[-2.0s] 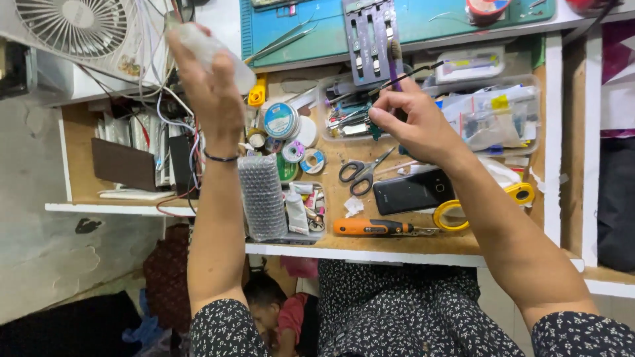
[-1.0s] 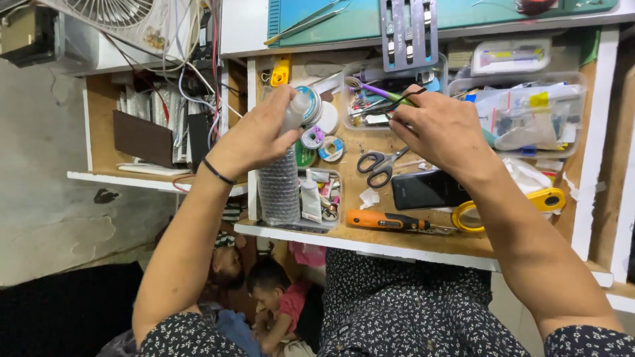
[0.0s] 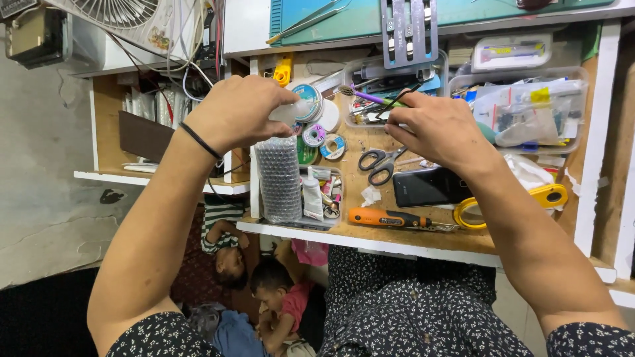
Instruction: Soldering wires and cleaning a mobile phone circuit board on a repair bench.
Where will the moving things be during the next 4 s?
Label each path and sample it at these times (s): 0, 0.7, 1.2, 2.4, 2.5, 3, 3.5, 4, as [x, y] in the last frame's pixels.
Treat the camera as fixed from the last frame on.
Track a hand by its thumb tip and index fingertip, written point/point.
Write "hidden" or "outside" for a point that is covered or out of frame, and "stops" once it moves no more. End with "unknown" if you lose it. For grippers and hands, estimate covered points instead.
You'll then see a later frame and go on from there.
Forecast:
translucent plastic squeeze bottle: [283, 114] [244, 48] [233, 5] stops
purple and green toothbrush: [387, 102] [394, 79] [410, 56] [386, 78] [398, 82] [387, 75] [355, 48] [370, 40]
small green circuit board with flex cable: [387, 113] [396, 105] [406, 90] [432, 65] [432, 59] [430, 69] [405, 68] [419, 89]
left hand: [287, 128]/[291, 102] [258, 56]/[243, 32] [244, 14]/outside [385, 97]/[383, 70] [391, 103]/[392, 76] [381, 95]/[385, 69] [390, 74]/[365, 32] [375, 84]/[377, 9]
right hand: [392, 128]/[397, 126] [395, 111]/[402, 113] [403, 91]/[404, 95] [441, 57]/[439, 72] [438, 55]/[435, 70] [441, 59]/[439, 74] [423, 74]/[414, 69] [414, 91]/[413, 123]

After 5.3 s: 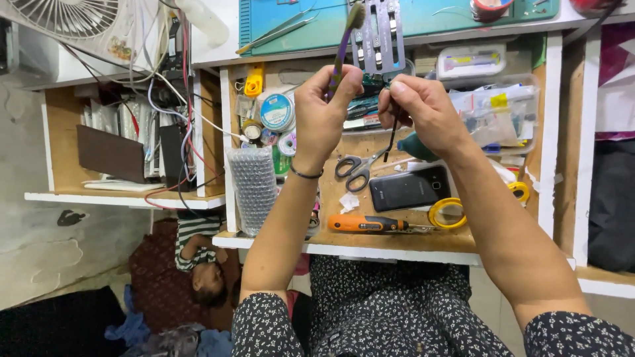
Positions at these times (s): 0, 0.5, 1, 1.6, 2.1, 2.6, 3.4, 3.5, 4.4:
purple and green toothbrush: [339, 61] [349, 75] [340, 85] [360, 60] [353, 83] [366, 88] [346, 77] [367, 90] [328, 56]
small green circuit board with flex cable: [375, 85] [386, 69] [388, 68] [383, 82] [388, 68] [396, 70] [392, 70] [397, 72] [366, 91]
left hand: [357, 76]/[360, 77] [343, 94]/[350, 68] [337, 100]/[343, 77] [374, 78]/[373, 78] [348, 99]/[353, 76] [359, 108]/[363, 90] [344, 95]/[349, 78] [360, 111]/[364, 93] [347, 78]/[349, 83]
right hand: [394, 87]/[385, 111] [400, 77]/[382, 102] [402, 79]/[381, 97] [394, 83]/[377, 106] [401, 73]/[379, 80] [403, 69]/[382, 85] [406, 71]/[386, 91] [406, 69]/[386, 90] [375, 105]/[372, 62]

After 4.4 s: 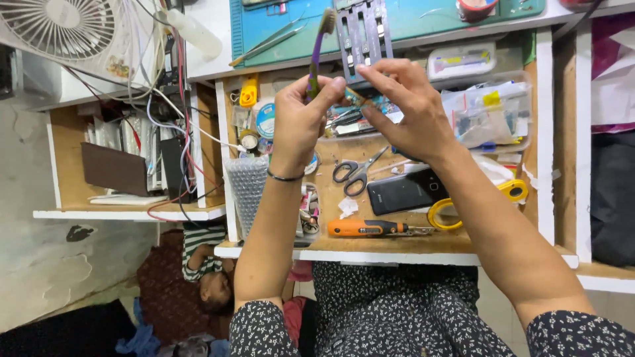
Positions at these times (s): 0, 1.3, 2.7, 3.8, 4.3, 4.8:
purple and green toothbrush: [316, 63] [359, 95] [345, 81] [348, 83] [351, 82] [366, 93]
small green circuit board with flex cable: [355, 96] [381, 68] [384, 65] [389, 70] [388, 62] [393, 54]
left hand: [336, 84]/[338, 89] [356, 115]/[357, 94] [341, 99]/[344, 79] [345, 98]/[347, 80] [346, 103]/[343, 83] [358, 113]/[360, 88]
right hand: [365, 109]/[360, 68] [401, 69]/[373, 81] [406, 68]/[374, 77] [410, 72]/[378, 81] [406, 69]/[375, 74] [414, 65]/[381, 57]

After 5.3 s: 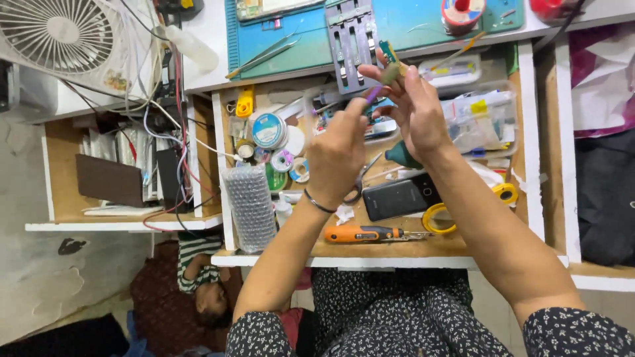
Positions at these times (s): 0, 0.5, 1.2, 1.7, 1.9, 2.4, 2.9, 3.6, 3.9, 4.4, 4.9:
purple and green toothbrush: [370, 97] [369, 102] [310, 84] [318, 102] [325, 108] [304, 91] [314, 86] [360, 103] [349, 98] [323, 87] [318, 86]
small green circuit board with flex cable: [390, 55] [385, 60] [362, 95] [362, 108] [357, 113] [349, 102] [352, 113] [372, 86] [379, 88] [372, 80] [375, 81]
left hand: [361, 121]/[363, 97] [360, 123]/[361, 99] [329, 98]/[323, 78] [342, 118]/[332, 95] [345, 120]/[339, 101] [329, 106]/[318, 93] [340, 113]/[331, 92] [353, 117]/[358, 96] [339, 111]/[344, 92] [320, 102]/[323, 82] [312, 99]/[314, 82]
right hand: [411, 70]/[380, 56] [408, 73]/[371, 72] [382, 89]/[356, 104] [382, 96]/[360, 120] [377, 100]/[357, 127] [371, 122]/[357, 144] [370, 111]/[368, 140] [394, 87]/[373, 84] [392, 86]/[371, 88] [394, 83]/[370, 85] [397, 85]/[375, 89]

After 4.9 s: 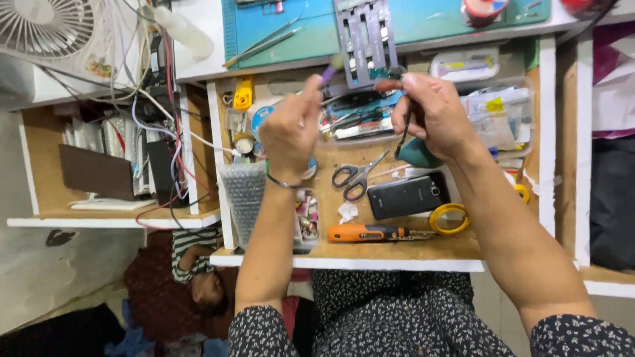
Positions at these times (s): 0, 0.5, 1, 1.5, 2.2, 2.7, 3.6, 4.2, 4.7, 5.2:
purple and green toothbrush: [323, 79] [326, 75] [330, 94] [307, 84] [305, 102] [362, 91] [342, 81] [375, 102] [380, 98] [376, 95]
small green circuit board with flex cable: [386, 73] [361, 94] [367, 102] [346, 88] [348, 90] [405, 83] [402, 92] [413, 80] stops
left hand: [317, 93]/[319, 75] [339, 93]/[344, 106] [349, 108]/[348, 111] [329, 101]/[330, 103] [329, 104]/[332, 108] [352, 106]/[369, 93] [340, 98]/[347, 81] [372, 119]/[373, 102] [377, 115]/[379, 98] [373, 112]/[376, 97]
right hand: [410, 79]/[384, 82] [388, 95]/[361, 111] [390, 98]/[377, 105] [425, 69]/[426, 46] [370, 115]/[357, 100] [420, 68]/[414, 73] [411, 79]/[414, 86] [421, 76]/[426, 79] [417, 75]/[423, 81] [423, 72]/[430, 76]

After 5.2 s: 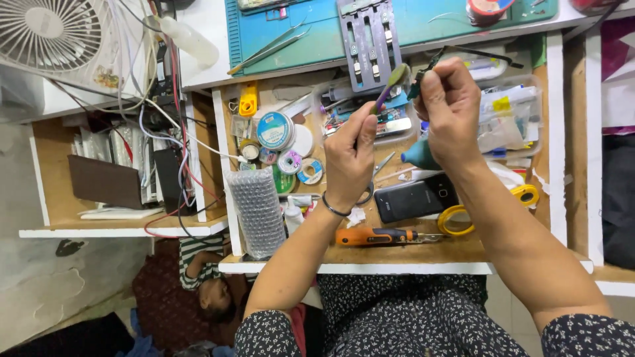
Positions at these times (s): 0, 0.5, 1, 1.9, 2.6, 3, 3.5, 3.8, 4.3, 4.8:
left hand: [377, 119]/[379, 104] [380, 122]/[383, 106] [376, 122]/[380, 105] [377, 124]/[385, 106] [376, 123]/[386, 106] [378, 123]/[383, 111] [381, 122]/[392, 110] [378, 123]/[390, 113] [383, 120]/[398, 114] [378, 117]/[387, 104]
right hand: [425, 78]/[433, 82] [424, 78]/[432, 83] [431, 76]/[437, 82] [419, 78]/[413, 88] [417, 80]/[412, 88] [422, 80]/[429, 85] [424, 76]/[419, 85] stops

